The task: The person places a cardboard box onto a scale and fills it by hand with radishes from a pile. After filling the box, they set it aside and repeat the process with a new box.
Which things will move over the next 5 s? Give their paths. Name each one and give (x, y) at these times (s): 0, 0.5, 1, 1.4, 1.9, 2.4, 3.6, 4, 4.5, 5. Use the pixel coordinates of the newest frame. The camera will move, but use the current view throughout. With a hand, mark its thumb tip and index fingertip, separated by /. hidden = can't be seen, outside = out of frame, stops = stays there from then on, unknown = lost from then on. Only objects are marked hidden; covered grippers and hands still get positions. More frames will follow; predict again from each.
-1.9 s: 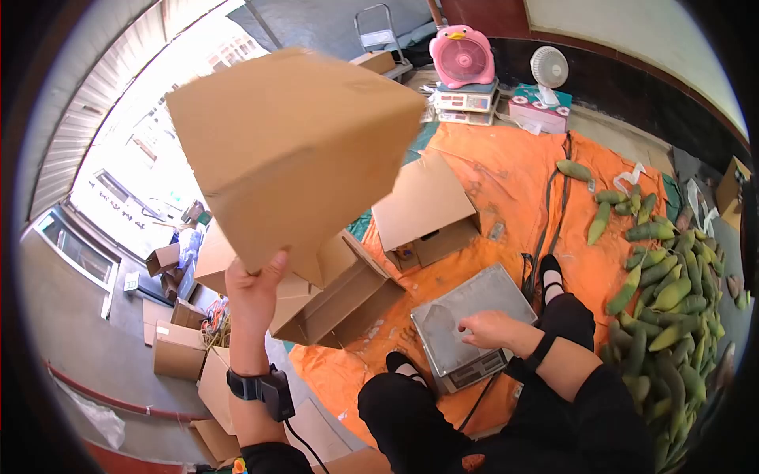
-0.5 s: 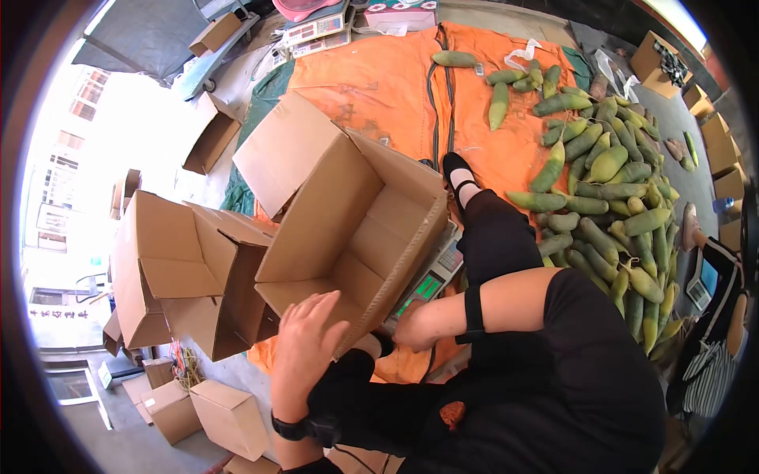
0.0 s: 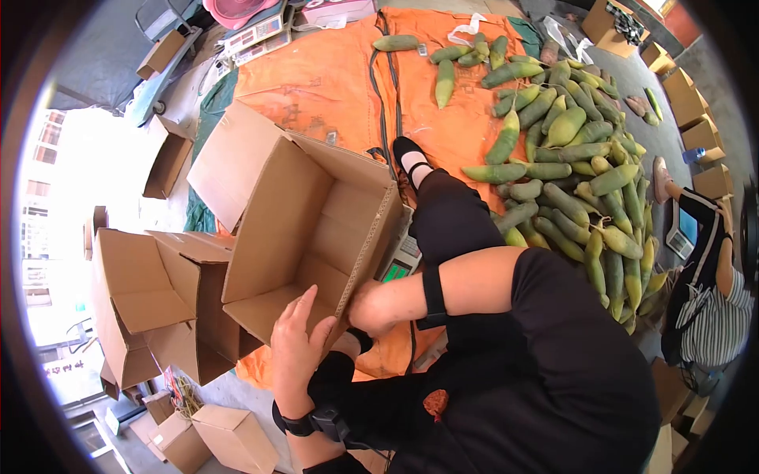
long thin green radish: hidden hidden (486, 233) (486, 233) (500, 204) (354, 171) (343, 250) (341, 246) (353, 249) (353, 259)
left hand: (329, 320)/(313, 290) (315, 305)/(304, 280) (317, 302)/(306, 279) (320, 301)/(308, 274) (311, 304)/(297, 278) (266, 310)/(212, 297) (341, 271)/(329, 252) (339, 264)/(327, 246) (339, 291)/(324, 268) (329, 277)/(312, 261)
right hand: (376, 331)/(367, 322) (374, 275)/(351, 267) (503, 228)/(498, 216) (500, 226)/(496, 219) (522, 216)/(518, 199) (427, 156)/(398, 126) (486, 232)/(486, 229) (474, 242)/(464, 225) (444, 235)/(438, 227) (473, 258)/(469, 251)

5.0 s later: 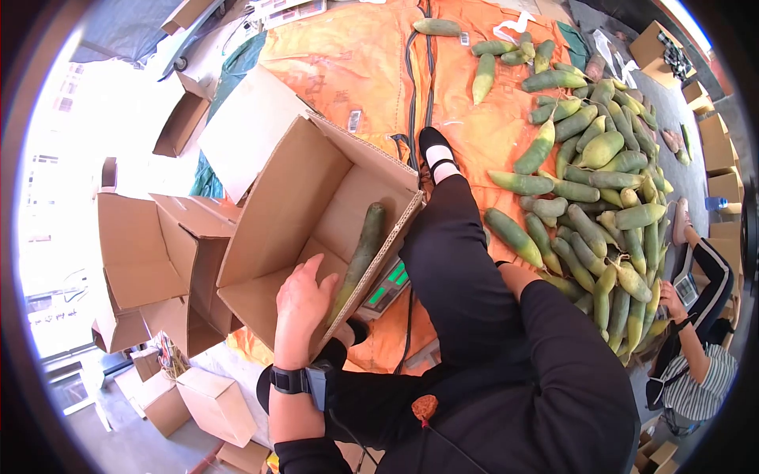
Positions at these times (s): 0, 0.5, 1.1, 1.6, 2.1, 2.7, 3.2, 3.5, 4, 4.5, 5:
plump pale green radish: hidden (499, 249) (478, 113) (292, 227) (327, 269) (336, 259) (329, 263) stops
green radish with yellow tip: (512, 236) (512, 236) (512, 236) (512, 236) (512, 236) (506, 228) (505, 235) (520, 212) (520, 85) (299, 198) (320, 229)
left hand: (333, 277)/(317, 257) (320, 278)/(305, 257) (316, 275)/(269, 222) (317, 292)/(279, 227) (337, 288)/(321, 252) (333, 282)/(325, 251) (325, 279)/(319, 251) (320, 284)/(314, 255) (312, 286)/(284, 239) (307, 287)/(280, 237) (317, 256)/(321, 252)
right hand: (483, 267)/(480, 259) (500, 278)/(510, 246) (463, 179)/(476, 76) (293, 270)/(288, 201) (510, 198)/(513, 192) (511, 247)/(520, 225) (509, 258)/(519, 237) (512, 236)/(528, 210) (486, 120)/(505, 55) (290, 249)/(297, 192) (465, 182)/(460, 172)

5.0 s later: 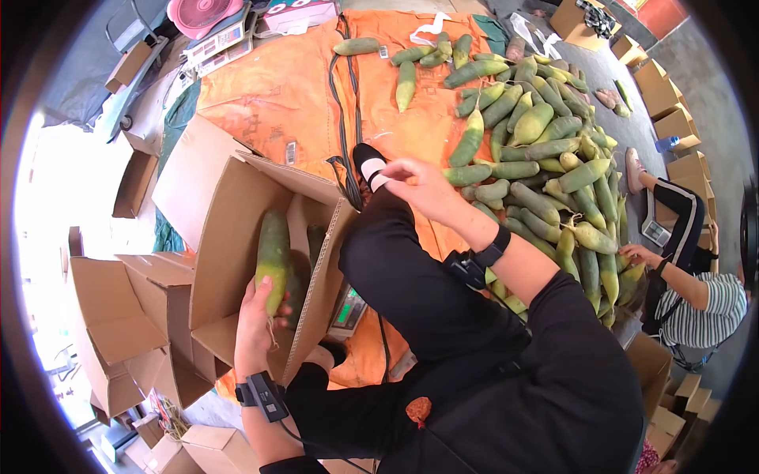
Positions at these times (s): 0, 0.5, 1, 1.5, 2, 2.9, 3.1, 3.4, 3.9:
green radish with yellow tip: (273, 258) (298, 249) stops
slender green radish: hidden (484, 214) (495, 161) (393, 145) stops
large tapered green radish: hidden hidden hidden (484, 244) (486, 243) (380, 60) (255, 101) (222, 218) (260, 264)
left hand: (270, 280)/(276, 278) (287, 296)/(277, 275) (286, 300)/(276, 277) unknown
right hand: (387, 182)/(383, 175) (490, 232)/(491, 226) (479, 213)/(477, 207) (493, 222)/(502, 207) (499, 250)/(487, 229) (379, 140)/(389, 67) (227, 192)/(239, 84) (211, 273)/(216, 219) (378, 160)/(371, 144)

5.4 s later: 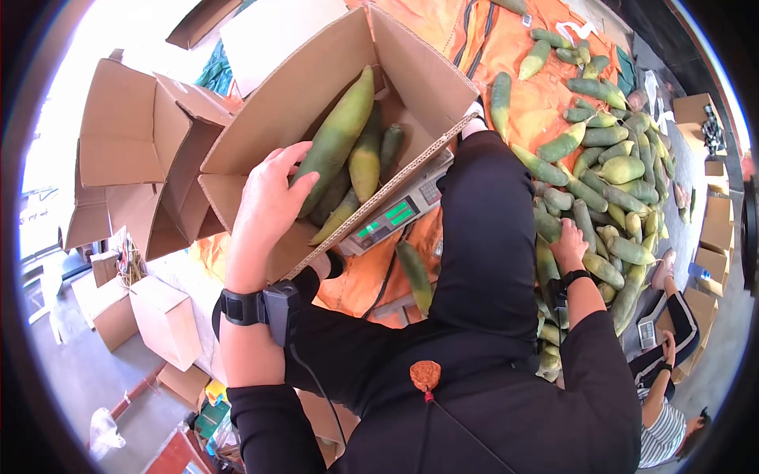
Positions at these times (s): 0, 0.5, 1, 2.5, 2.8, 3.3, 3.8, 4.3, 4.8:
large tapered green radish: (334, 140) (344, 122) stops
short thick green radish: (550, 226) (562, 71) (294, 49) (391, 168) stops
medium green radish: (415, 276) (415, 276) (415, 276) (415, 276) (419, 272) (491, 213) (584, 127) (373, 135) (350, 139)
left hand: (311, 177)/(307, 143) (311, 165)/(306, 124) (323, 159)/(301, 97) (311, 180)/(312, 152) (317, 176)/(313, 153) (310, 171)/(306, 148) (313, 160)/(300, 114) (324, 188)/(307, 108) (341, 196)/(323, 147)
right hand: (553, 248)/(564, 224) (569, 102)/(593, 60) (253, 135)/(286, 46) (464, 237)/(465, 223) (466, 239)/(468, 224) (492, 239)/(494, 222) (615, 168)/(613, 158) (399, 115)/(403, 97) (541, 134)/(538, 122)

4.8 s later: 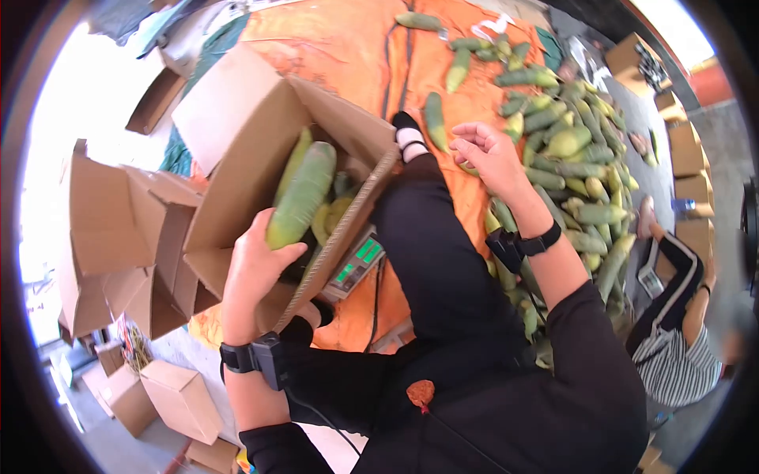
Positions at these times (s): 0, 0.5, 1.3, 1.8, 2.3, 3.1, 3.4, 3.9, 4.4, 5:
medium green radish: (301, 196) (322, 193) (322, 193) (322, 193) (322, 193) hidden hidden hidden hidden hidden
long dark green radish: hidden hidden hidden hidden (540, 164) (311, 203) (314, 225) stops
left hand: (300, 246)/(277, 209) (292, 239)/(283, 207) (286, 241)/(279, 210) (287, 242)/(279, 212) (276, 238)/(263, 212) (297, 258)/(275, 214) (288, 254)/(273, 220) (265, 236)/(254, 209) (267, 238)/(256, 213) (268, 240)/(262, 211)
right hand: (458, 142)/(454, 132) (528, 207)/(530, 202) (534, 233)/(533, 215) (545, 250)/(552, 230) (532, 167)/(544, 139) (314, 161)/(314, 112) (356, 167)/(347, 145) (401, 142)/(396, 124) (404, 141)/(399, 126) (437, 145)/(432, 134)

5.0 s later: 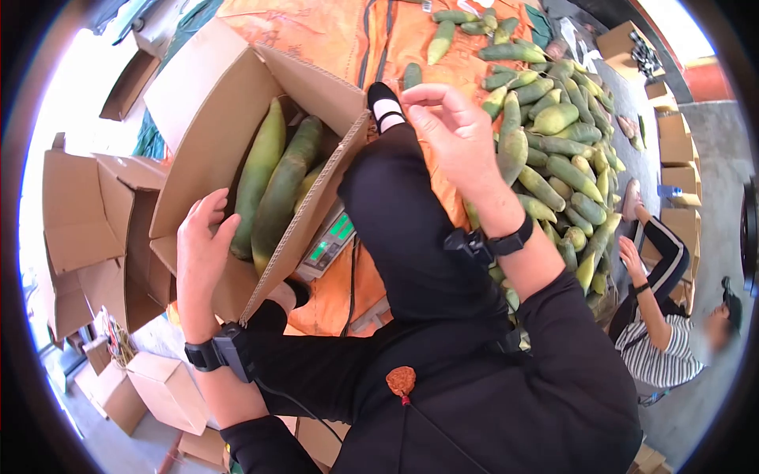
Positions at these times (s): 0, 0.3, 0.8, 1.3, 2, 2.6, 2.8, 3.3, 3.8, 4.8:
large curved green radish: (508, 241) (508, 241) (508, 241) (499, 233) (458, 48) (203, 159) (228, 180) (255, 183) stops
left hand: (231, 220)/(224, 189) (236, 218)/(228, 190) (239, 216)/(230, 187) (238, 218)/(229, 190) (236, 215)/(228, 187) (216, 226)/(201, 188) (227, 233)/(214, 203) (215, 216)/(205, 192) (221, 225)/(211, 203) (192, 231)/(177, 208)
right hand: (411, 110)/(406, 97) (506, 133)/(505, 124) (502, 255)/(514, 231) (496, 253)/(512, 226) (459, 69)/(464, 8) (235, 109)/(243, 70) (307, 64)/(309, 42) (343, 57)/(342, 45) unknown

